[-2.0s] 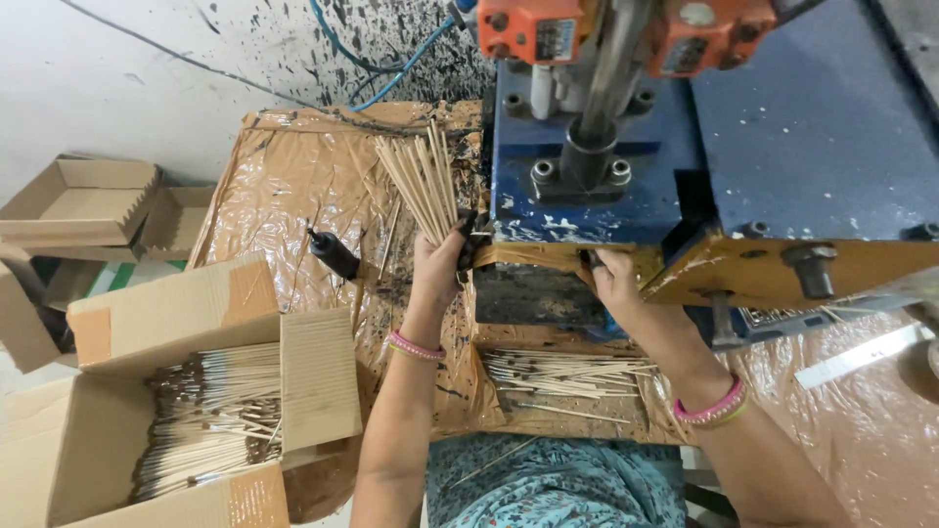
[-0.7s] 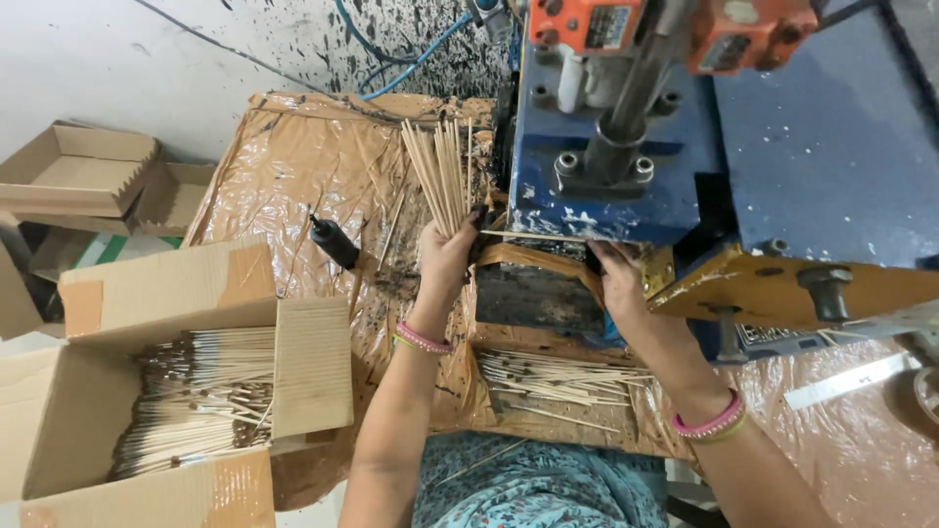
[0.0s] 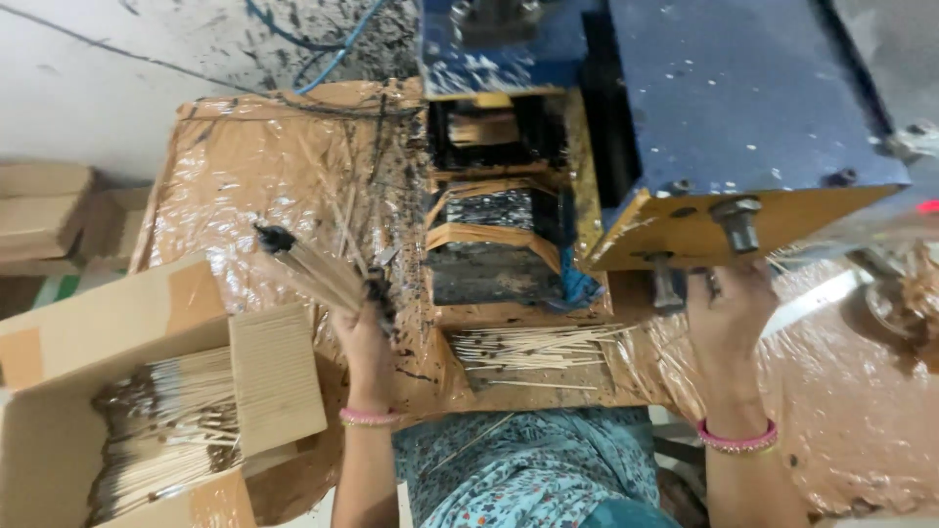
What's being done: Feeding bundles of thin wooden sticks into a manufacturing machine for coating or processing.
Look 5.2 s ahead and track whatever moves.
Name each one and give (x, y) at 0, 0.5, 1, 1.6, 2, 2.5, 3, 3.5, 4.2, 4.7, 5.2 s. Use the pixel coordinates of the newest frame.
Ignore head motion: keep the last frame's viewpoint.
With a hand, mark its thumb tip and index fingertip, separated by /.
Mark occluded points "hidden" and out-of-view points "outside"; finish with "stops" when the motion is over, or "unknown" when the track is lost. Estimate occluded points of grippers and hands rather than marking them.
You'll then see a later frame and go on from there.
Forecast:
bundle of wooden sticks: (320, 276) (388, 261) (348, 276) (341, 249) (343, 186) (351, 174) (342, 294) (389, 230) (364, 170) (389, 335) (367, 182)
single wooden stick: hidden (488, 291) (486, 255) (448, 283) (441, 234) (445, 227) hidden hidden hidden hidden hidden
single wooden stick: hidden hidden hidden hidden hidden hidden hidden (468, 275) (462, 216) hidden hidden
left hand: (377, 294)/(380, 287) (418, 302)/(429, 287) (382, 282)/(388, 286) (377, 284)/(378, 274) (377, 231)/(370, 231) (391, 222)/(389, 217) (382, 321)/(386, 314) (402, 292)/(411, 285) (402, 221)/(408, 213) (410, 347)/(413, 341) (401, 237)/(402, 231)
right hand: (690, 270)/(691, 264) (554, 281)/(549, 269) (581, 277)/(562, 257) (538, 292)/(522, 276) (515, 250)/(492, 229) (513, 248)/(501, 223) (697, 281)/(703, 268) (546, 276)/(540, 263) (533, 228)/(520, 219) (647, 310)/(651, 284) (547, 253)/(523, 239)

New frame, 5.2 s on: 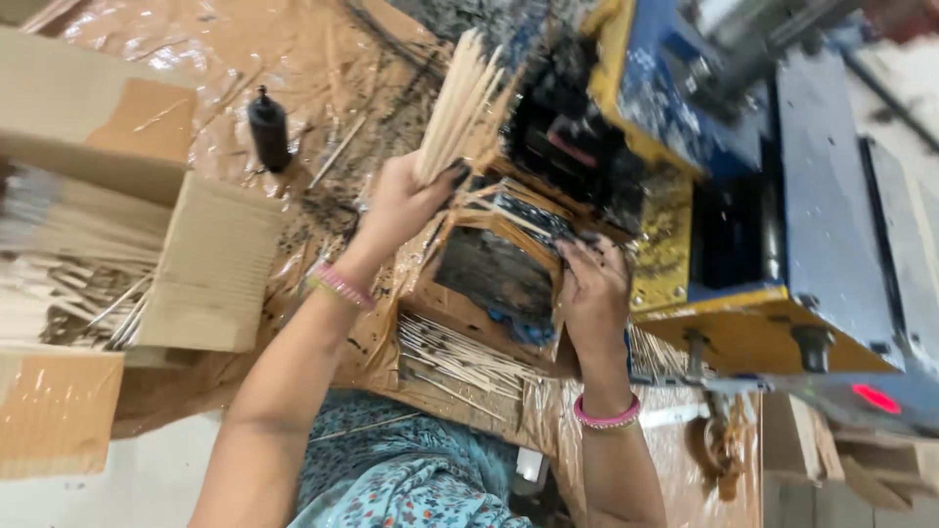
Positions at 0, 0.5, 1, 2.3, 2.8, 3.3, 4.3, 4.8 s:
bundle of wooden sticks: (456, 109) (453, 101) (300, 278) (396, 145) (501, 326) (453, 100) (285, 258) (419, 309)
single wooden stick: hidden hidden hidden hidden (539, 338) (522, 202) hidden hidden
left hand: (455, 181)/(456, 176) (453, 175)/(461, 166) (337, 307)/(328, 273) (413, 215)/(421, 219) (462, 342)/(465, 335) (459, 173)/(459, 182) (354, 274)/(357, 271) (419, 335)/(425, 324)
right hand: (576, 269)/(564, 246) (566, 260)/(566, 250) (642, 361)/(663, 344) (608, 293)/(605, 279) (576, 356)/(579, 340) (578, 264)/(569, 234) (544, 314)/(555, 295) (524, 350)/(532, 325)

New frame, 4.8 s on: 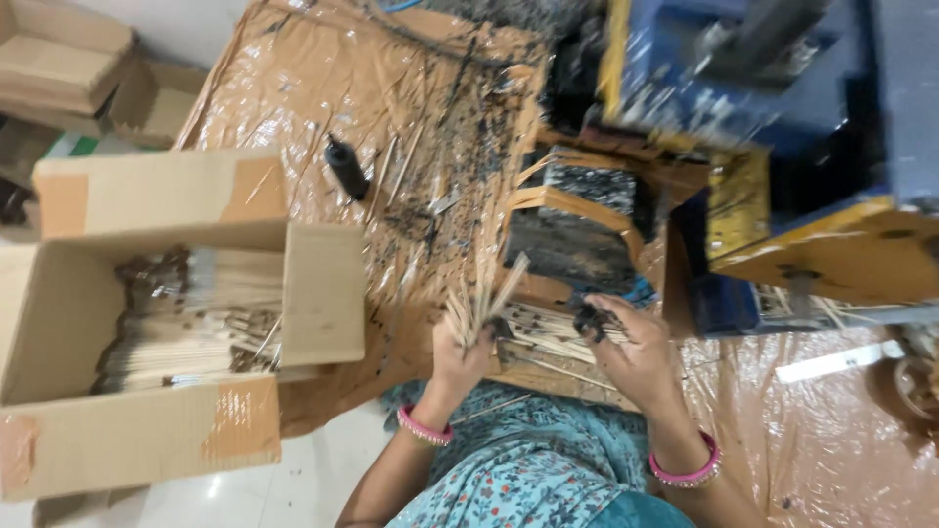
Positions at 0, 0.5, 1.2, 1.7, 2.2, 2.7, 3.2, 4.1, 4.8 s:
bundle of wooden sticks: (477, 304) (539, 325) (453, 117) (452, 111) (394, 200) (490, 248) (463, 112) (521, 324) (475, 100)
single wooden stick: hidden (586, 322) (553, 184) hidden hidden hidden hidden hidden hidden
single wooden stick: hidden hidden hidden hidden hidden (589, 283) (561, 189) hidden hidden
single wooden stick: hidden hidden hidden hidden hidden hidden hidden (558, 311) (546, 175)
left hand: (482, 328)/(485, 317) (532, 342)/(525, 346) (490, 173)/(494, 176) (492, 167)/(500, 165) (442, 240)/(453, 235) (491, 283)/(505, 281) (495, 175)/(497, 183) (490, 323)/(476, 330) (507, 161)/(507, 173)
right hand: (588, 329)/(592, 301) (608, 330)/(609, 317) (623, 206)/(607, 192) (632, 228)/(643, 215) (749, 288)/(754, 287) (641, 295)/(643, 279) (637, 237)/(630, 210) (662, 329)/(669, 293) (641, 232)/(636, 211)

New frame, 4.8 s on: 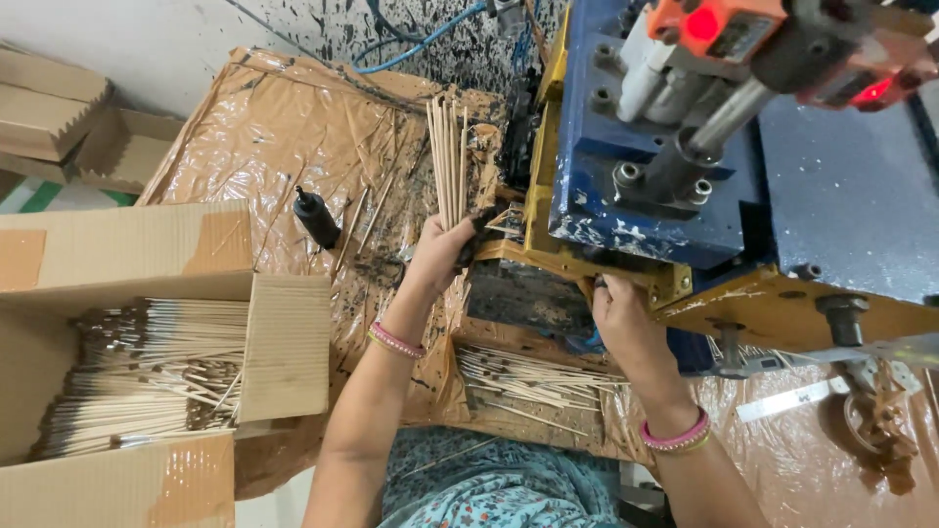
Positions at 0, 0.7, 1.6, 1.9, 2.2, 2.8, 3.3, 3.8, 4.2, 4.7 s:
bundle of wooden sticks: (448, 164) (370, 321) (452, 163) (428, 191) (357, 298) (441, 160) (446, 170) (368, 348) (459, 246) (444, 156)
single wooden stick: hidden hidden (511, 232) (532, 244) hidden hidden hidden hidden hidden hidden
single wooden stick: hidden hidden hidden hidden hidden hidden hidden hidden (528, 296) (502, 224)
left hand: (477, 219)/(477, 229) (414, 325)/(424, 325) (483, 217)/(481, 228) (452, 241)/(460, 249) (402, 320)/(408, 325) (466, 227)/(466, 235) (467, 223)/(470, 239) (406, 352)/(408, 352) (455, 293)/(467, 294) (474, 209)/(477, 221)
right hand: (602, 285)/(598, 266) (728, 369)/(745, 354) (601, 283)/(600, 269) (617, 281)/(611, 267) (744, 370)/(757, 354) (600, 271)/(584, 251) (599, 266)/(596, 256) (719, 362)/(727, 353) (601, 313)/(598, 298) (600, 274)/(596, 258)

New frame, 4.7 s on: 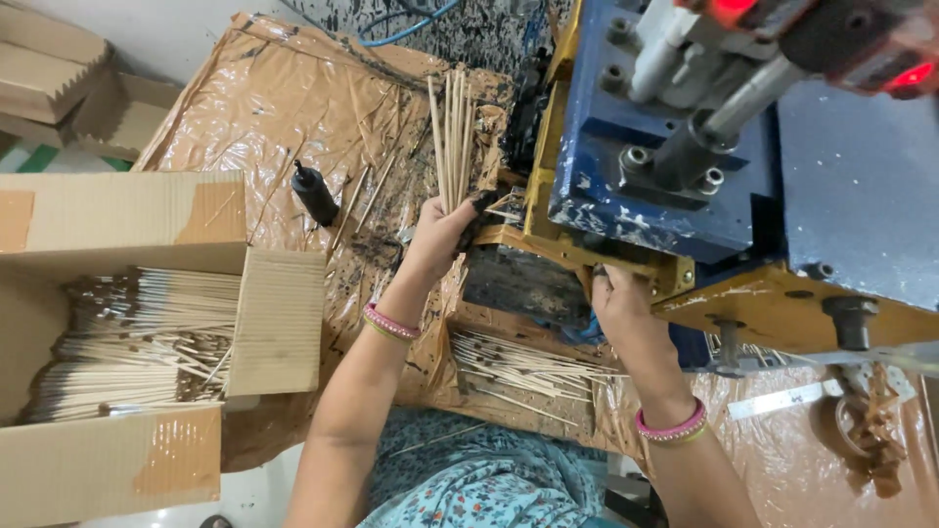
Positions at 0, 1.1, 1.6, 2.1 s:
bundle of wooden sticks: (453, 141) (449, 212) (459, 141) (361, 287)
single wooden stick: hidden (533, 269) (520, 216) hidden
left hand: (480, 197)/(482, 210) (460, 251)/(467, 262) (486, 200)/(491, 207) (407, 302)/(413, 302)
right hand: (604, 272)/(601, 256) (607, 291)/(603, 276) (607, 268)/(605, 253) (751, 360)/(764, 349)

